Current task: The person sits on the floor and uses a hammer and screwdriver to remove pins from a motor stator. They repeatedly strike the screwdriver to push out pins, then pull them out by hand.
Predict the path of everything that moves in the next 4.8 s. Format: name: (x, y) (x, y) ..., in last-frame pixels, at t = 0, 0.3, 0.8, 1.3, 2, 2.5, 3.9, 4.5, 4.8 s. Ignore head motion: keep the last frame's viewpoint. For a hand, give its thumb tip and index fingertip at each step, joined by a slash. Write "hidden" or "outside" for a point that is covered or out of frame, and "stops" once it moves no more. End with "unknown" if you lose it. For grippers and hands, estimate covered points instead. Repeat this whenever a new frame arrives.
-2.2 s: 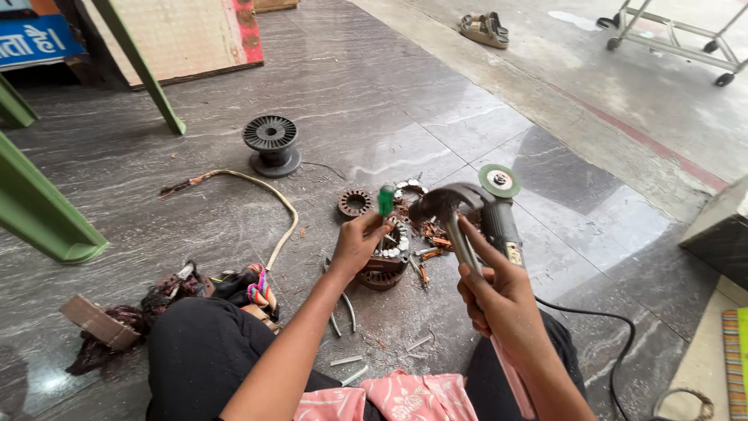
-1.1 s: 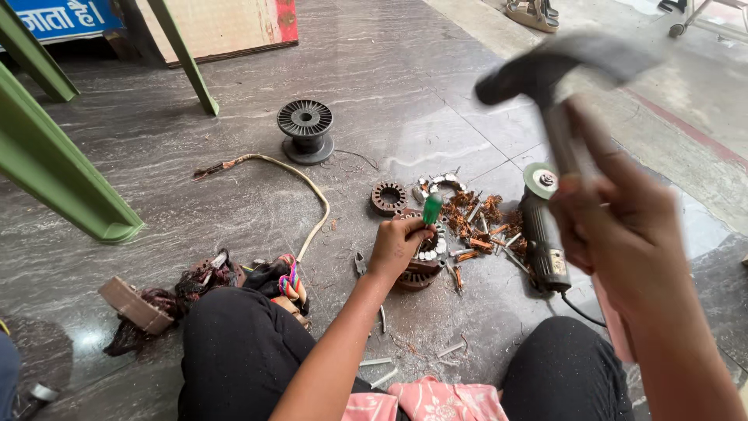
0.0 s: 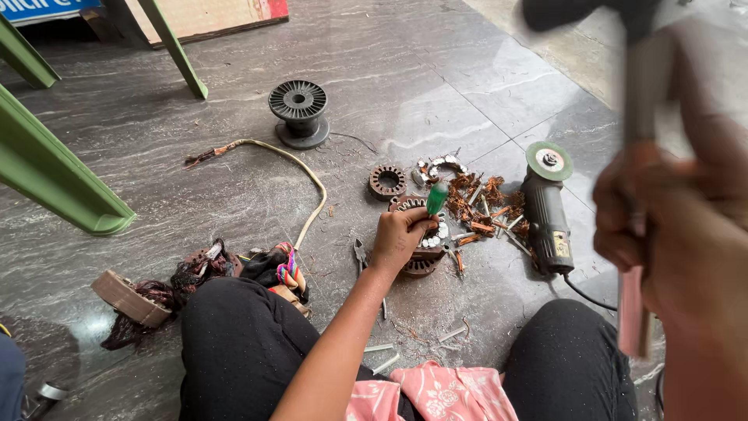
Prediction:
claw hammer with steel handle: (643, 140) (492, 240) (507, 241) (563, 220) (533, 237) (536, 248) (615, 220) (639, 188) (529, 258)
green-handled screwdriver: (431, 214) (432, 219) (443, 217) (444, 215) (441, 222) (446, 214) (450, 228) stops
left hand: (435, 220)/(436, 215) (435, 213)/(441, 210) (443, 229)/(444, 219) (443, 226)/(447, 220) (446, 228)/(448, 220) (450, 225)/(453, 218) (452, 233)/(455, 227) (454, 234)/(454, 230) (454, 230)/(456, 222)
right hand: (617, 177)/(652, 82) (491, 239)/(493, 191) (499, 244)/(501, 200) (548, 236)/(546, 190) (538, 228)/(525, 222) (519, 254)/(522, 208) (611, 248)/(615, 161) (630, 233)/(657, 150) (512, 249)/(520, 195)

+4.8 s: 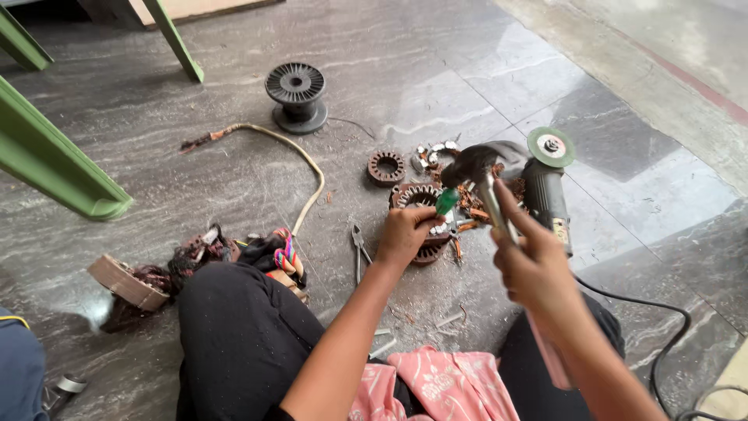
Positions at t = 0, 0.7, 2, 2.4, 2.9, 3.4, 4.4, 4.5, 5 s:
claw hammer with steel handle: (507, 240) (540, 228) (679, 172) (532, 237) (507, 240) (610, 192) (514, 317) (514, 315) (531, 276)
green-handled screwdriver: (439, 214) (441, 216) (445, 213) (444, 217) (445, 213) (444, 214) (438, 166) (437, 167) (443, 181)
square motor stator with copper windings: (422, 214) (422, 214) (422, 214) (422, 214) (422, 214) (422, 214) (437, 209) stops
left hand: (442, 214)/(443, 207) (441, 220)/(443, 215) (447, 220)/(448, 215) (443, 225)/(444, 220) (443, 225)/(446, 220) (444, 222)/(445, 218) (442, 185)/(443, 188) (442, 184)/(443, 188) (446, 198)/(446, 200)
right hand: (490, 231)/(500, 177) (530, 245)/(529, 177) (645, 226)/(683, 147) (526, 247)/(527, 197) (496, 231)/(498, 183) (578, 215)/(585, 213) (512, 291)/(512, 305) (512, 292)/(511, 306) (514, 277)/(540, 249)

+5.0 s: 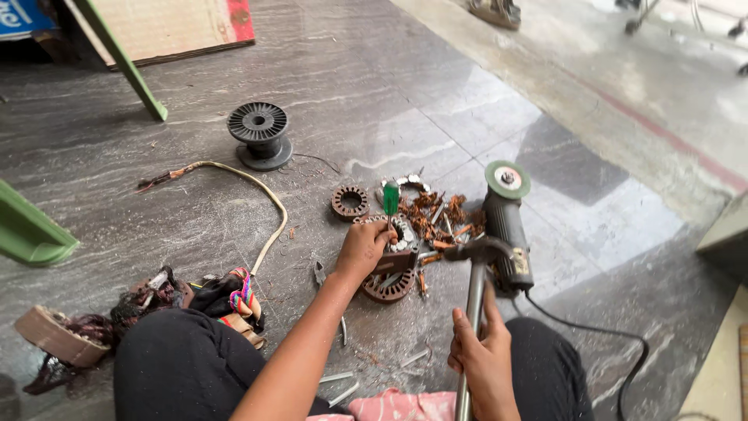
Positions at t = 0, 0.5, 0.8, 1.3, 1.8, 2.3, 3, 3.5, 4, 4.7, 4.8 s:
claw hammer with steel handle: (473, 310) (444, 195) (515, 131) (524, 151) (532, 224) (492, 278) (490, 277) (481, 266) (480, 274) (617, 187) (638, 195)
green-handled screwdriver: (390, 215) (395, 225) (396, 225) (397, 218) (398, 222) (402, 238) (402, 236) (402, 244) stops
left hand: (394, 232)/(395, 233) (394, 237)/(394, 241) (394, 236)/(393, 242) (395, 230)/(395, 239) (397, 234)/(394, 234) (402, 241)/(398, 247) (408, 241)/(404, 239) (408, 245)/(406, 248) stops
right hand: (455, 312)/(482, 282) (425, 203)/(430, 159) (517, 176)/(532, 105) (495, 211)/(526, 140) (542, 264)/(546, 198) (484, 276)/(492, 226) (481, 305)/(493, 253) (468, 283)/(483, 223) (475, 289)/(476, 232) (580, 248)/(590, 187) (592, 270)/(574, 202)

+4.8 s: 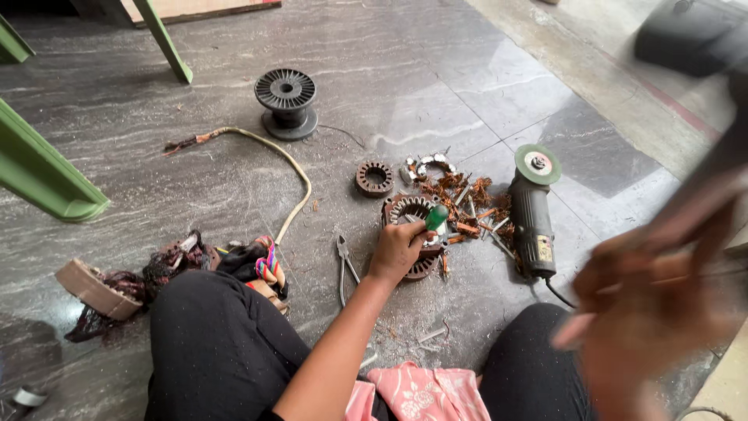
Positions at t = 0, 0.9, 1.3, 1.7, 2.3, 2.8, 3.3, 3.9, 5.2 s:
claw hammer with steel handle: (690, 205) (689, 198) (589, 254) (498, 265) (597, 247) (575, 257) (521, 276) (558, 264) (487, 286)
green-handled screwdriver: (429, 228) (432, 232) (431, 234) (430, 232) (428, 234) (429, 232) (427, 237) (428, 238) (427, 212)
left hand: (434, 231)/(432, 230) (431, 237)/(433, 238) (428, 233)/(430, 230) (428, 237)/(428, 232) (426, 236)/(429, 234) (424, 234)/(429, 231) (420, 232)/(428, 223) (426, 245)/(430, 239) (449, 248)/(427, 244)
right hand: (633, 274)/(620, 206) (597, 270)/(596, 236) (583, 283)/(598, 230) (491, 285)/(494, 243) (595, 275)/(608, 216) (565, 286)/(582, 209) (502, 288)/(508, 282) (552, 287)/(577, 228) (466, 289)/(500, 271)

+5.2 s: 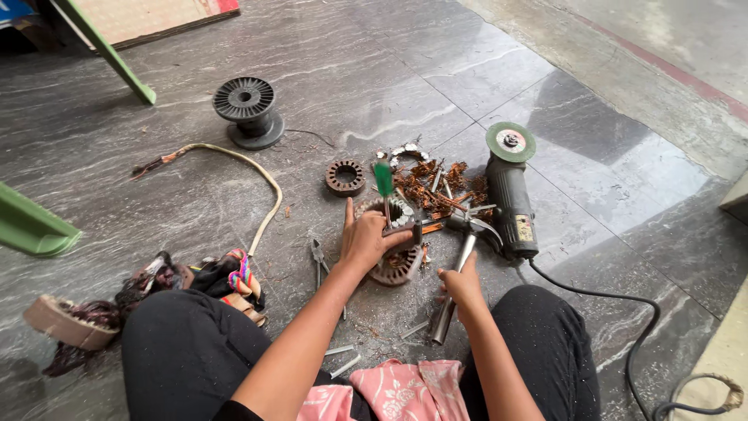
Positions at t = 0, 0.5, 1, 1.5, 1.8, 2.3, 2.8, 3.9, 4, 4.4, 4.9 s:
green-handled screwdriver: (387, 199) (324, 214) (325, 211) (333, 204) (336, 203) (335, 205) (340, 197) (343, 196) (343, 196) (343, 196) (329, 201)
square motor stator with copper windings: (392, 225) (362, 251) (368, 244) (370, 246) (372, 244) (369, 245) (369, 242) (374, 238) (374, 240) (372, 241) (370, 234)
left hand: (411, 233)/(391, 231) (370, 225)/(346, 256) (368, 212)/(351, 240) (350, 212)/(348, 233) (352, 213)/(348, 231) (350, 214)/(349, 233) (354, 207)/(349, 224) (353, 205)/(352, 220) (354, 205)/(352, 220) (351, 205)/(352, 222) (343, 204)/(346, 224)
right hand: (440, 273)/(475, 250) (431, 269)/(453, 248) (369, 267)/(386, 263) (373, 269)/(386, 266) (370, 271)/(386, 269) (386, 252)/(382, 269) (370, 266)/(366, 271) (367, 262)/(373, 271) (367, 262)/(377, 269) (370, 269)/(365, 276) (307, 316)/(323, 306)

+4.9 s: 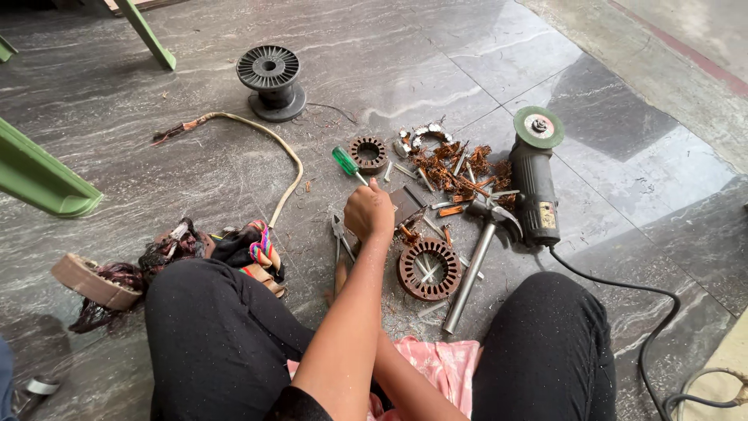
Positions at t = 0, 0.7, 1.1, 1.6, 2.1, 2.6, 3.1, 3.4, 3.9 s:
green-handled screwdriver: (356, 175) (366, 167) (368, 166) (361, 146) (360, 137) (362, 139) (349, 146) stops
square motor stator with copper windings: (397, 212) (400, 209) (401, 211) (393, 188) (391, 178) (391, 181) (385, 184) stops
metal pliers: (341, 242) (416, 309) (430, 284) (423, 242) stops
left hand: (371, 179)/(372, 201) (377, 174)/(377, 193) (380, 174)/(378, 192) (373, 153)/(373, 170) (375, 145)/(369, 165) (382, 145)/(373, 172) (375, 145)/(367, 170) stops
right hand: (331, 290)/(346, 281) (419, 342)/(410, 327) (430, 323)/(420, 306) (423, 275)/(418, 268) (420, 271)/(418, 265) (421, 265)/(420, 249) (414, 256)/(423, 247) stops

